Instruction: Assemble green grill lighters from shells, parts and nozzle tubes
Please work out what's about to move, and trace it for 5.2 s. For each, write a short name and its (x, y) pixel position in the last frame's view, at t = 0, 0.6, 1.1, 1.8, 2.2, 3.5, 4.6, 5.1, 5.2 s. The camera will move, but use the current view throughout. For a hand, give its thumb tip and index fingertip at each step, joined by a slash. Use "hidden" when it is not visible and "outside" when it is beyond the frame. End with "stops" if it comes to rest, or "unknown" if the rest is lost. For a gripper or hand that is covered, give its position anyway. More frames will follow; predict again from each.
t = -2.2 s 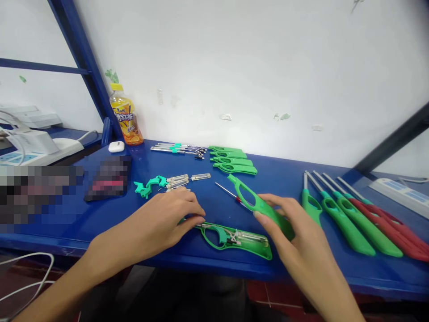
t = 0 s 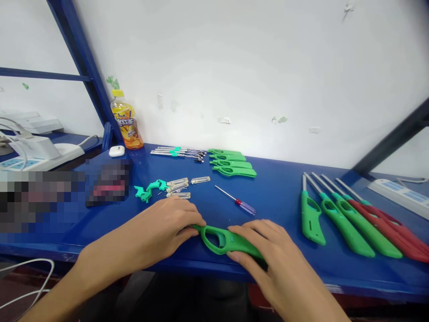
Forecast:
green grill lighter with metal nozzle: (220, 243) (220, 241) (221, 244) (221, 241) (226, 234) (231, 243) (230, 238) (233, 245) (233, 245)
green lighter shell half: (232, 241) (232, 240) (233, 241) (231, 239) (238, 234) (244, 243) (243, 238) (242, 245) (242, 246)
left hand: (197, 231)/(205, 234) (196, 228)/(206, 232) (200, 228)/(207, 237) (200, 229)/(207, 234) (195, 222)/(216, 224) (228, 264)/(231, 232) (219, 239)/(224, 232) (215, 240)/(217, 246) (216, 239)/(216, 249)
right hand: (230, 252)/(224, 235) (233, 249)/(225, 233) (234, 249)/(228, 233) (241, 249)/(228, 224) (252, 245)/(246, 237) (253, 256)/(246, 243) (251, 249)/(248, 241) (245, 253)/(242, 245) (246, 252)/(242, 246)

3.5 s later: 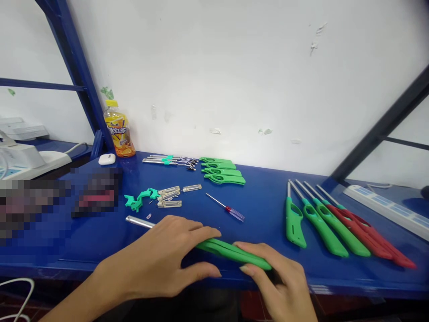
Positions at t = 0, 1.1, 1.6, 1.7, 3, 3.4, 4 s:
green grill lighter with metal nozzle: (220, 250) (220, 245) (222, 251) (222, 251) (231, 251) (241, 264) (243, 270)
left hand: (217, 270)/(220, 238) (209, 245)/(214, 239) (205, 247)/(207, 254) (205, 246)/(205, 256) (194, 244)/(197, 248) (183, 256)/(199, 265) (187, 263)/(199, 274)

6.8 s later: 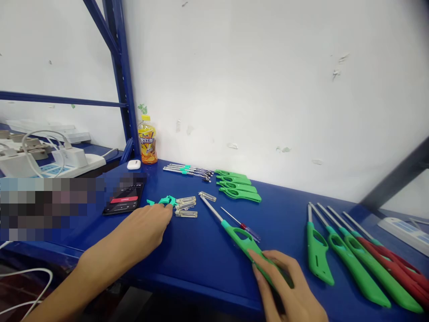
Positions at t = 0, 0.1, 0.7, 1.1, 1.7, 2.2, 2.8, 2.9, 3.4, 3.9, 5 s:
small screwdriver with purple handle: (242, 226) (242, 226) (242, 226) (246, 226) (260, 231) (260, 231) (262, 230) (258, 226) (329, 234) (361, 262) (361, 265)
left hand: (158, 217)/(164, 226) (162, 217)/(165, 226) (171, 216)/(172, 227) (190, 223)/(197, 231) (178, 206)/(184, 212) (179, 208)/(182, 218) (190, 203)/(191, 208) (190, 202)/(190, 210) (249, 233)/(250, 239) (273, 262)/(277, 274) (276, 270)/(284, 277)

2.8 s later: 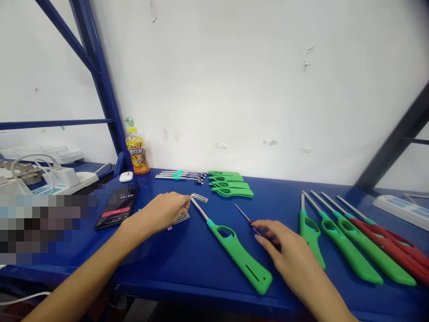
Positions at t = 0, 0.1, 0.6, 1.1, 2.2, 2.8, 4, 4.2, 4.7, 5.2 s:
small screwdriver with purple handle: (253, 224) (248, 221) (301, 218) (320, 241) (316, 244) (317, 246) (317, 256) (314, 262) (294, 258) (294, 254)
left hand: (182, 207)/(184, 212) (182, 206)/(183, 214) (234, 228)/(236, 234) (260, 253)/(266, 265) (263, 261)/(272, 267) (264, 262)/(272, 265) (266, 269)/(281, 270) (267, 276)/(285, 268) (264, 277)/(280, 273) (268, 278)/(286, 262)
right hand: (259, 234)/(250, 227) (259, 229)/(251, 223) (330, 203)/(322, 194) (367, 223)/(345, 218) (348, 224)/(339, 215) (349, 226)/(338, 222) (346, 240)/(330, 235) (341, 247)/(322, 241) (304, 243)/(285, 238) (304, 238)/(289, 228)

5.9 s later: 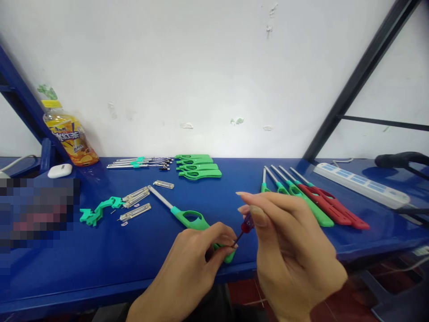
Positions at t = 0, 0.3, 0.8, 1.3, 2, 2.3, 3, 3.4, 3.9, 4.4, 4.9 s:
green grill lighter with metal nozzle: (197, 222) (197, 222) (197, 222) (197, 222) (197, 222) (197, 222) (197, 222) (197, 222) (197, 222) (197, 222) (210, 238)
small screwdriver with purple handle: (246, 226) (244, 225) (245, 225) (246, 226) (246, 224) (246, 222) (250, 221) (249, 222) (248, 223) (243, 218) (236, 231)
left hand: (229, 248)/(242, 247) (230, 247)/(246, 246) (229, 243)/(243, 248) (225, 243)/(234, 255) (227, 244)/(237, 254) (226, 243)/(236, 254) (226, 244)/(241, 253) (228, 247)/(240, 261) (225, 248)/(239, 259) (226, 250)/(243, 257) (198, 250)/(231, 240)
right hand: (253, 208)/(243, 196) (250, 208)/(239, 196) (252, 208)/(241, 198) (252, 208)/(242, 201) (252, 206)/(241, 201) (252, 205)/(241, 200) (260, 198)/(247, 194) (260, 197)/(245, 194) (260, 199)/(246, 193) (233, 217)/(228, 207) (228, 230)/(231, 220)

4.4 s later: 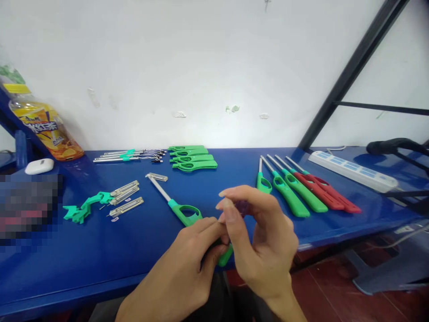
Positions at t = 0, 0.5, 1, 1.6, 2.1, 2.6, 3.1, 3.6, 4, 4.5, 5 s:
green grill lighter with metal nozzle: (190, 216) (205, 230) (195, 222) (170, 238) (158, 241) (153, 238) (154, 239) (155, 238) (157, 242) (151, 242) (150, 241)
small screwdriver with purple handle: (240, 209) (233, 223) (222, 230) (229, 214) (201, 216) (203, 197) (209, 201) stops
left hand: (222, 241)/(240, 247) (193, 242)/(228, 231) (191, 230)/(219, 233) (160, 243)/(193, 232) (164, 245)/(188, 225) (165, 242)/(186, 222) (166, 243)/(185, 224) (167, 243)/(184, 228) (166, 243)/(187, 227) (162, 245)/(188, 225) (160, 246)/(187, 226)
right hand: (229, 209)/(223, 198) (224, 222)/(226, 212) (223, 223)/(218, 217) (223, 214)/(225, 198) (185, 216)/(177, 207) (192, 195)/(190, 177) (192, 198)/(196, 183) (195, 201)/(191, 187) (198, 200)/(202, 182) (208, 201)/(212, 174) (203, 203)/(198, 173)

